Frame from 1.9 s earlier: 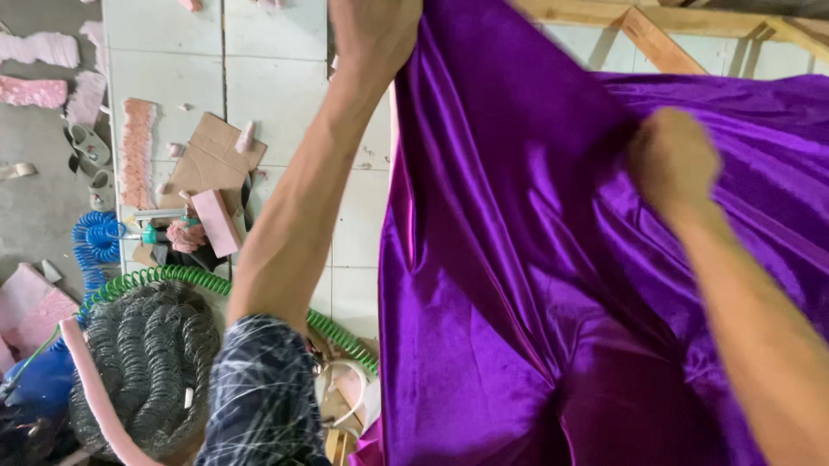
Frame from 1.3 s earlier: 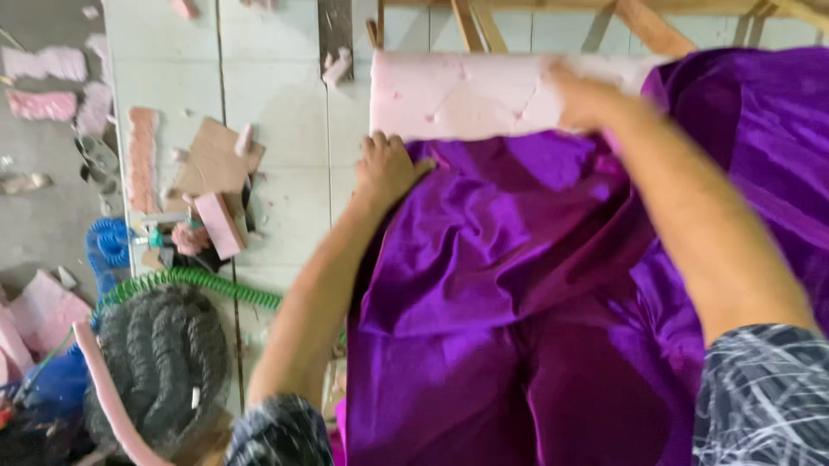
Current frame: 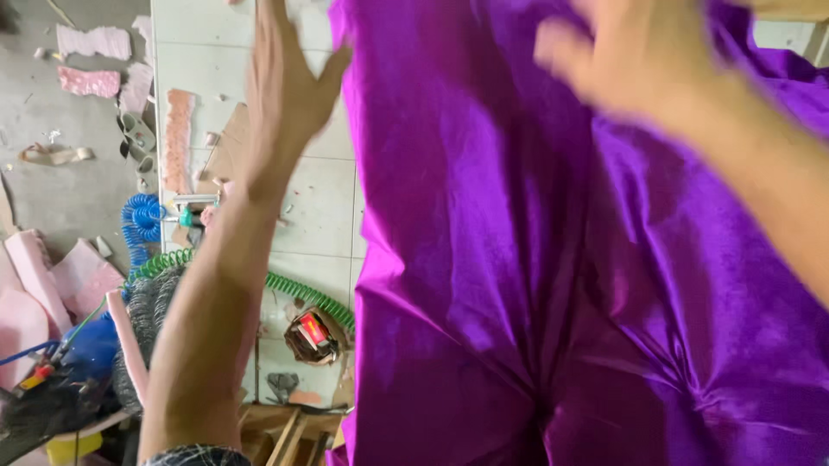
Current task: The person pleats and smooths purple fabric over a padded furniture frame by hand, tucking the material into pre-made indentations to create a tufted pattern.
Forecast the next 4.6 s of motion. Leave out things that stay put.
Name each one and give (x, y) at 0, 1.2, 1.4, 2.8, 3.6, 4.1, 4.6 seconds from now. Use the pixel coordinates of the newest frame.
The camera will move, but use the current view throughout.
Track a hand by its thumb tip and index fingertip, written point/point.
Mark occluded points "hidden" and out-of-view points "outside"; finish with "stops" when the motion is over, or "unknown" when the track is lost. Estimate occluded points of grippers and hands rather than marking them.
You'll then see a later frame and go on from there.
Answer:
purple velvet fabric: (583, 246) (569, 259) (581, 287) (558, 281) (515, 274) (524, 268) (569, 304)
right hand: (538, 111)/(537, 69) (475, 79)/(495, 72) (497, 157)/(513, 137) unknown

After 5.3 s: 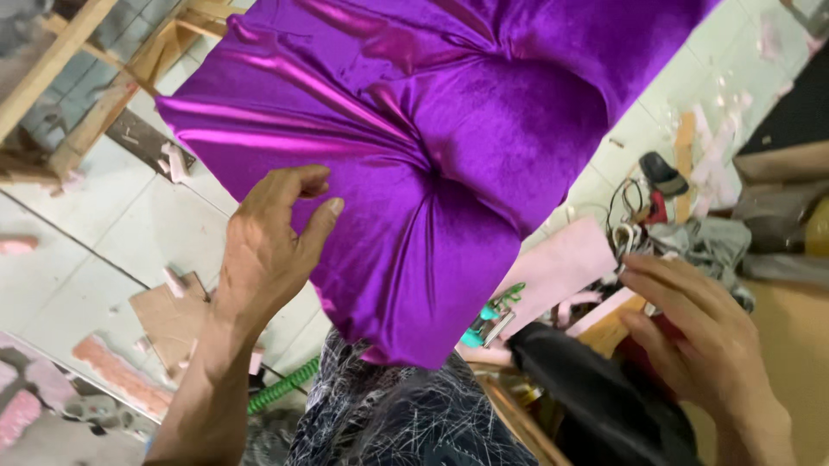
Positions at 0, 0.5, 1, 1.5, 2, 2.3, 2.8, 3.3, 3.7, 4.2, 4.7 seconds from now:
purple velvet fabric: (434, 116) (453, 74) (457, 78) (442, 99) (442, 108) (443, 116) (444, 122) (447, 125) (441, 125) (445, 126) (441, 117)
left hand: (334, 202)/(324, 178) (531, 214)/(502, 170) (593, 102)/(498, 98) (550, 85)/(470, 86) (496, 65)/(414, 94) (466, 36)/(401, 86) (395, 23)/(397, 54) (448, 56)/(388, 95) (385, 35)/(383, 44) (423, 75)/(414, 107) (484, 37)/(437, 47)
right hand: (623, 309)/(623, 276) (560, 168)/(513, 133) (383, 42)/(362, 35) (370, 76)/(369, 72) (344, 55)/(355, 59) (345, 61)/(359, 57) (350, 67)/(355, 63) (345, 59)/(362, 59) (347, 64)/(357, 62) (348, 56)/(360, 61) (345, 34)/(359, 44)

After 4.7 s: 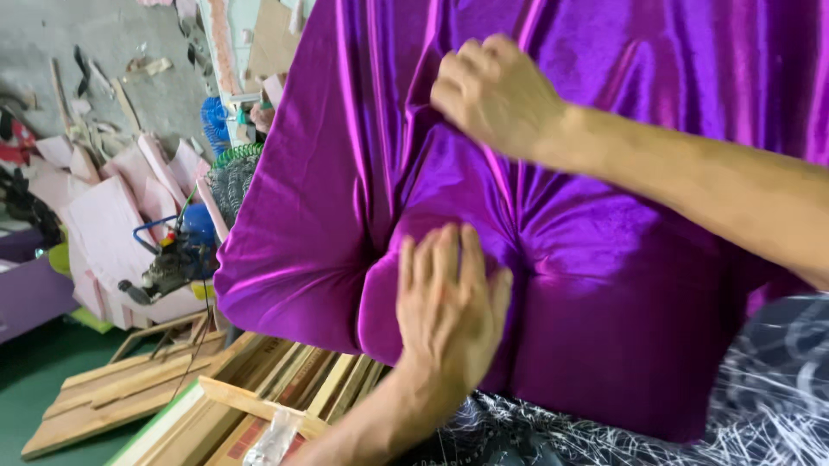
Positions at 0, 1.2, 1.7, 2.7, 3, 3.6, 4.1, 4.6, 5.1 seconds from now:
purple velvet fabric: (531, 188) (529, 190) (528, 190) (544, 209) (547, 213) (526, 206) (534, 200) (481, 210) (448, 203)
left hand: (501, 260)/(463, 217) (441, 232)/(406, 212) (463, 121)/(465, 155) (457, 129)/(459, 144) (462, 240)/(483, 240) (489, 169)/(515, 181) (466, 99)/(482, 119) (387, 136)/(403, 145) (362, 180)/(378, 184)
right hand: (460, 85)/(463, 105) (453, 132)/(455, 124) (456, 129)/(453, 119) (478, 140)/(475, 144) (386, 359)/(410, 289) (438, 244)/(499, 226) (454, 192)/(483, 158) (425, 174)/(444, 144) (339, 252)/(358, 222)

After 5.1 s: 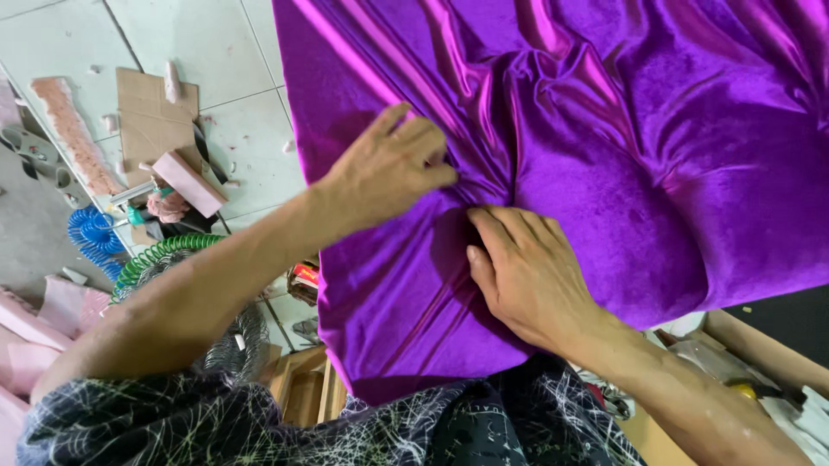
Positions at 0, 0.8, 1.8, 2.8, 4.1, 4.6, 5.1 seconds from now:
purple velvet fabric: (570, 149) (591, 142) (572, 143) (596, 135) (601, 106) (611, 123) (590, 128)
left hand: (432, 177)/(452, 174) (336, 90)/(356, 94) (362, 77)/(368, 88) (342, 138)/(351, 119) (603, 199)/(572, 174) (574, 188)/(524, 170) (572, 160)/(521, 171)
right hand: (472, 250)/(470, 213) (404, 190)/(400, 152) (378, 162)/(386, 126) (527, 249)/(510, 219) (497, 39)/(519, 23) (536, 157)/(513, 148) (540, 123)/(522, 108)

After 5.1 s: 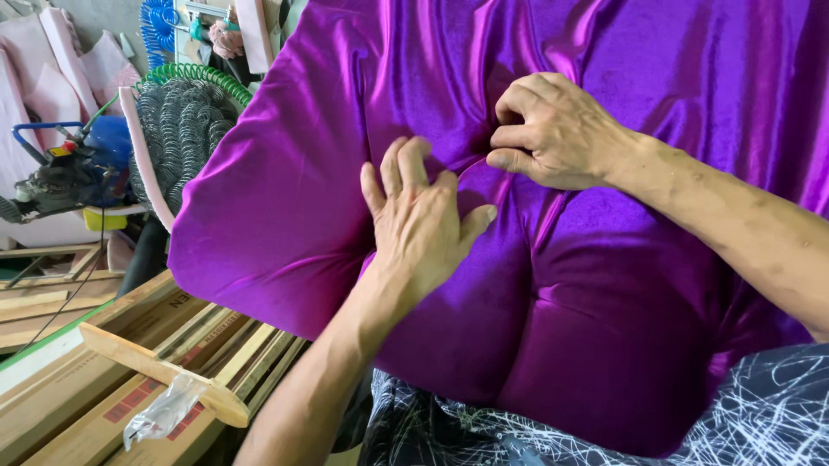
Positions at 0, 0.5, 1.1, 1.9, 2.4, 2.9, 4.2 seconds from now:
purple velvet fabric: (531, 201) (518, 202) (528, 205) (529, 204) (532, 183) (513, 202) (507, 196)
left hand: (494, 215)/(451, 195) (513, 177)/(484, 152) (525, 176)/(504, 138) (521, 173)/(497, 148) (407, 218)/(381, 227) (359, 107)/(370, 110) (370, 93)/(378, 93)
right hand: (491, 165)/(498, 145) (493, 141)/(504, 136) (495, 138)/(507, 137) (501, 135)/(517, 134) (497, 120)/(505, 118) (500, 130)/(517, 136) (507, 114)/(527, 130)

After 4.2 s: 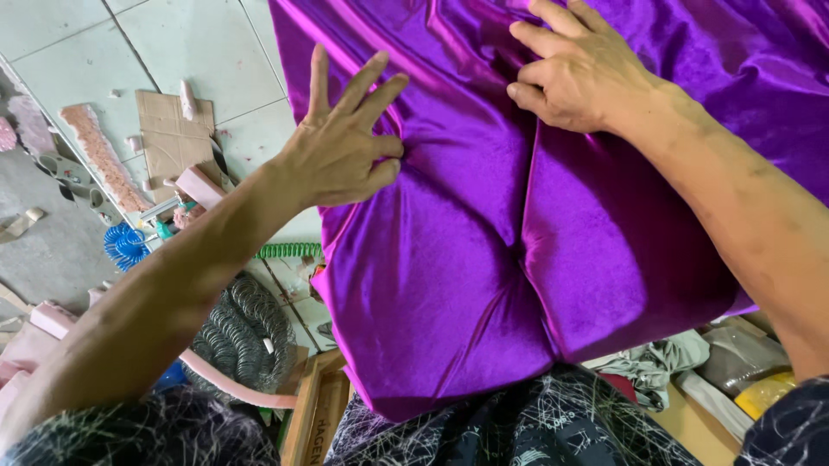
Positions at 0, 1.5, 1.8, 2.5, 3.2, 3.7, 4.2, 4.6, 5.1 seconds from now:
purple velvet fabric: (570, 149) (492, 136) (526, 138) (580, 139) (633, 162) (628, 154) (621, 142) (617, 145) (610, 145)
left hand: (399, 160)/(396, 156) (305, 160)/(325, 171) (325, 156)/(339, 167) (322, 170)/(338, 179) (596, 219)/(624, 213) (620, 168)/(648, 166) (593, 92)/(600, 94) (553, 80)/(587, 80) (558, 152)/(588, 153)
right hand: (513, 89)/(531, 89) (357, 173)/(389, 134) (354, 151)/(386, 119) (399, 191)/(427, 169) (660, 265)/(659, 226) (646, 226)/(657, 183) (580, 254)/(571, 201) (581, 167)/(583, 108) (688, 49)/(710, 53)

